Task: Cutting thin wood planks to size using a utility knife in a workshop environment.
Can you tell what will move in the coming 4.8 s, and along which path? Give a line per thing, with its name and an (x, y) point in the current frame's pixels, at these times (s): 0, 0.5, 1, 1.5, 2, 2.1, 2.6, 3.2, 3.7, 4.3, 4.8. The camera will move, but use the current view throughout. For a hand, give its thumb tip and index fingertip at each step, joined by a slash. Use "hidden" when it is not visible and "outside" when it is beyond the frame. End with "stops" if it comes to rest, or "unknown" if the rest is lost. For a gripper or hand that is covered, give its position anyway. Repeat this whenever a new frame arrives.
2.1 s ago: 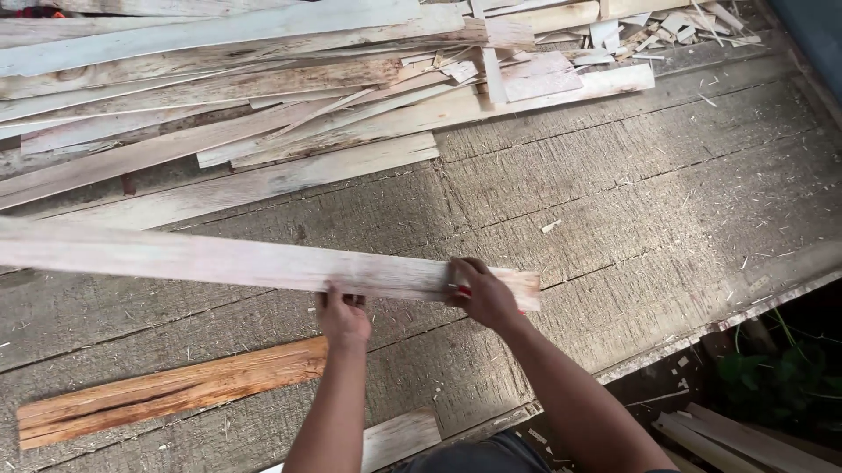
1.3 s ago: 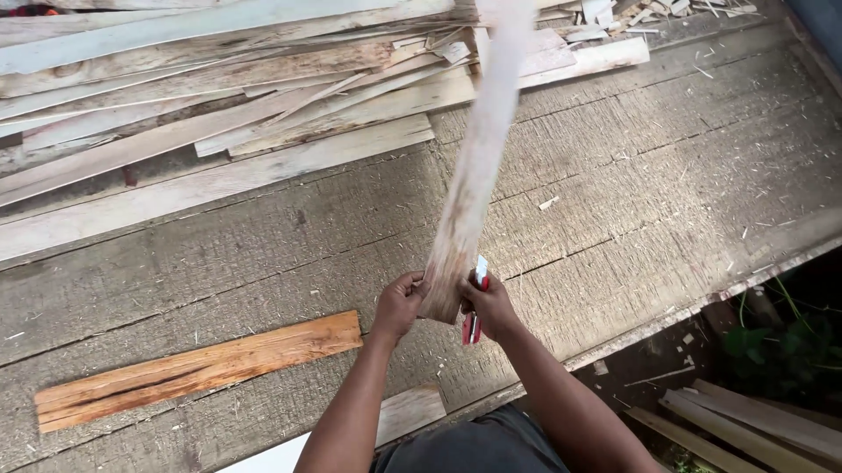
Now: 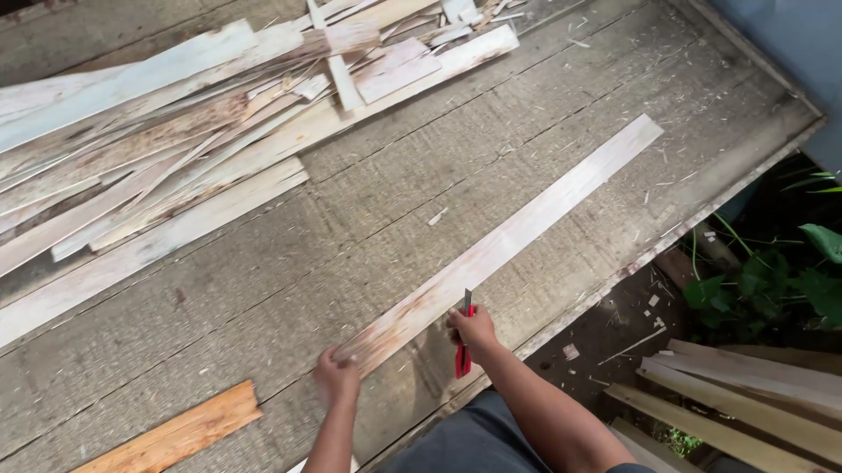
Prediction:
red utility knife: (464, 335) (525, 319) (549, 318) (604, 287) (628, 246) (629, 247) (623, 250) (619, 263) (616, 261) (627, 249) (641, 237)
long pinkish thin wood plank: (507, 242) (572, 225) (599, 238) (638, 216) (666, 201) (669, 200) (688, 204) (713, 200) (711, 193) (704, 191) (690, 187)
left hand: (349, 360)/(334, 350) (396, 366)/(386, 346) (420, 343)/(416, 326) (468, 316)/(463, 303) (502, 303)/(495, 292) (513, 296)/(503, 289) (525, 305)/(508, 296) (553, 314)/(538, 298) (552, 309)/(534, 295) (556, 312)/(535, 292) (543, 316)/(522, 284)
right hand: (453, 311)/(460, 311) (511, 295)/(508, 300) (541, 292)/(538, 296) (591, 266)/(592, 281) (610, 240)/(601, 222) (613, 239)/(603, 223) (623, 253)/(612, 234) (613, 276)/(604, 252) (610, 270)/(602, 247) (618, 252)/(617, 233) (614, 241)/(619, 219)

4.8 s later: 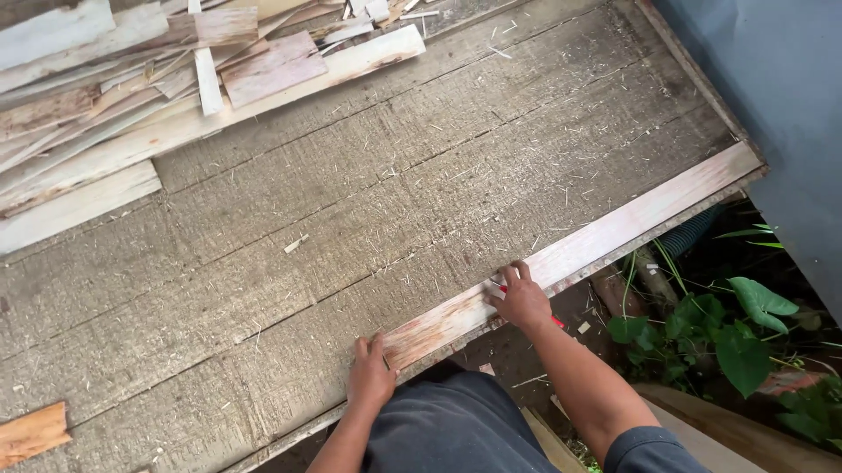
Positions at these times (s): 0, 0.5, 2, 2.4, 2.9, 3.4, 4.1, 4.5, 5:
red utility knife: (518, 298) (514, 285) (105, 121) (74, 66) (108, 73) (318, 190) (460, 238) (439, 252) (376, 218)
long pinkish thin wood plank: (581, 248) (581, 235) hidden hidden hidden hidden (579, 227) stops
long pale plank with brown speckles: (46, 112) (46, 112) (46, 112) outside outside outside (63, 303) (124, 296) (65, 256)
left hand: (392, 373)/(378, 333) (384, 358)/(375, 327) (51, 185)/(16, 168) (33, 165)/(10, 148) (17, 186)/(11, 184) (130, 293)/(141, 283) (266, 314)/(248, 283) (275, 305)/(265, 269) (210, 275)/(196, 242)
right hand: (486, 299)/(501, 272) (486, 290)/(497, 264) (96, 123)/(84, 99) (63, 74)/(47, 61) (98, 83)/(110, 77) (305, 204)/(324, 212) (445, 230)/(446, 224) (418, 253)/(428, 241) (356, 210)/(368, 197)

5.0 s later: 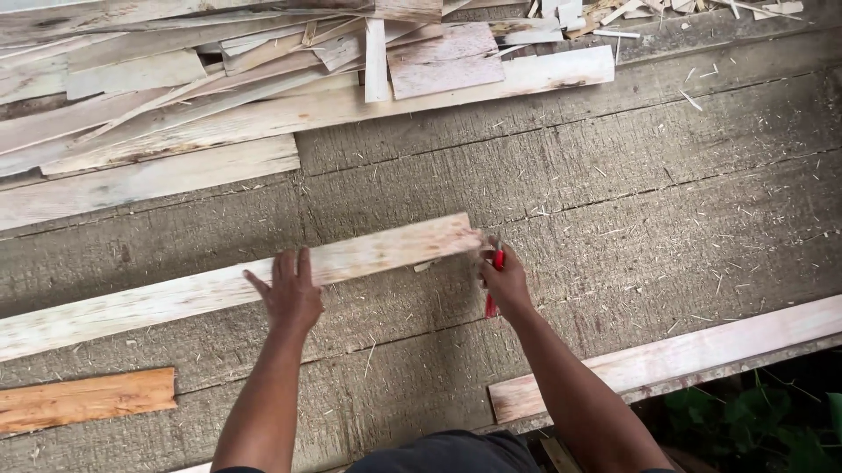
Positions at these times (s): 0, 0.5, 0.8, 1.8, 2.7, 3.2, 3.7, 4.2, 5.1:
red utility knife: (496, 273) (461, 237) (455, 213) (477, 145) (515, 80) (531, 226) (468, 233) (430, 233) (461, 237)
long pale plank with brown speckles: (210, 290) (203, 256) (220, 255) (219, 240) (224, 244) stops
short wide rectangular wood piece: (445, 60) (445, 60) (445, 60) (445, 60) (446, 48) (459, 200) (343, 220) (353, 225) (399, 199)
left hand: (312, 287)/(302, 249) (398, 213)/(391, 185) (419, 200)/(412, 175) (406, 160)/(397, 140) (399, 81)/(384, 81) (396, 196)/(387, 192) (332, 275)/(327, 272) (348, 281)/(341, 278) (416, 236)/(403, 221)
right hand: (479, 261)/(489, 244) (449, 242)/(454, 239) (441, 231)/(451, 225) (461, 158)/(468, 157) (494, 71)/(500, 68) (524, 217)/(522, 214) (449, 232)/(449, 215) (430, 242)/(436, 235) (447, 241)/(448, 237)

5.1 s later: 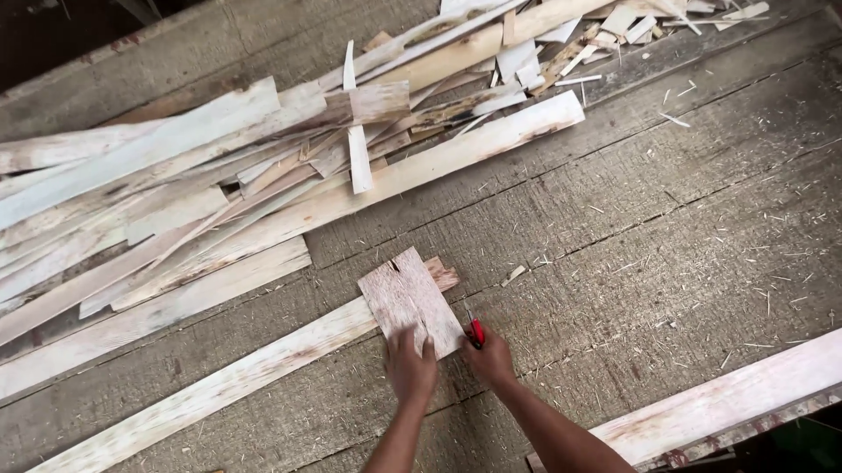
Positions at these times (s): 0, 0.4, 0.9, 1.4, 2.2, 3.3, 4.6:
red utility knife: (476, 334) (473, 346) (474, 352) (474, 358) (485, 360) (441, 292) (450, 301)
left hand: (429, 341)/(416, 327) (436, 312)/(418, 287) (436, 316)/(423, 287) (440, 317)/(425, 286) (445, 317)/(429, 286) (437, 316)/(431, 284) (440, 311)/(433, 284)
right hand: (463, 340)/(464, 336) (461, 357)/(462, 350) (461, 366)/(463, 361) (461, 371)/(464, 370) (471, 372)/(471, 367) (437, 311)/(449, 313) (438, 315)/(450, 320)

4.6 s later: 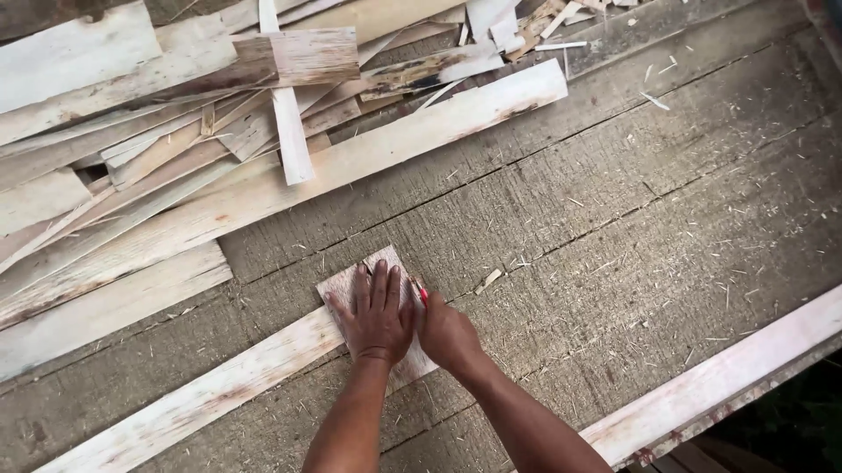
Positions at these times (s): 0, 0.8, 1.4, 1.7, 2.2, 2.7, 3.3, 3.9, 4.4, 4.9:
red utility knife: (424, 296) (432, 309) (435, 294) (437, 296) (415, 273) (427, 293) (462, 333) (466, 316) (414, 201) (469, 262)
long pale plank with brown speckles: (210, 395) (210, 395) (210, 395) (210, 395) (210, 395) (210, 395) (210, 395) (210, 395) (128, 454) (158, 444)
short wide rectangular wood piece: (379, 317) (379, 317) (379, 317) (379, 317) (379, 317) (379, 317) (399, 322) (390, 279) (354, 106) (343, 111)
left hand: (407, 302)/(395, 269) (408, 300)/(395, 265) (410, 301)/(398, 266) (412, 299)/(398, 265) (409, 299)/(398, 264) (408, 297)/(399, 263) (410, 297)/(394, 263) (354, 317)/(324, 289) (346, 294)/(319, 263) (345, 328)/(331, 293)
right hand: (412, 317)/(424, 318) (434, 338)/(441, 331) (432, 315)/(442, 314) (435, 316)/(443, 316) (414, 293)/(425, 296) (425, 318)/(433, 314) (440, 359)/(461, 338) (443, 315)/(453, 312) (394, 187)/(404, 183) (455, 282)/(462, 264)

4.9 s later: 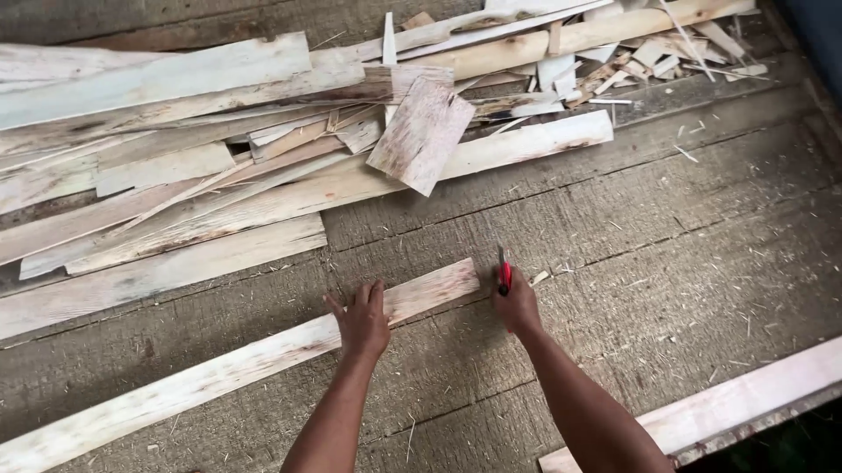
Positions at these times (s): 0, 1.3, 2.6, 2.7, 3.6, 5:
red utility knife: (504, 273) outside outside outside outside outside
long pale plank with brown speckles: (224, 371) outside outside outside outside outside
left hand: (385, 317)/(379, 283) outside outside outside outside outside
right hand: (489, 289)/(497, 276) outside outside outside outside outside

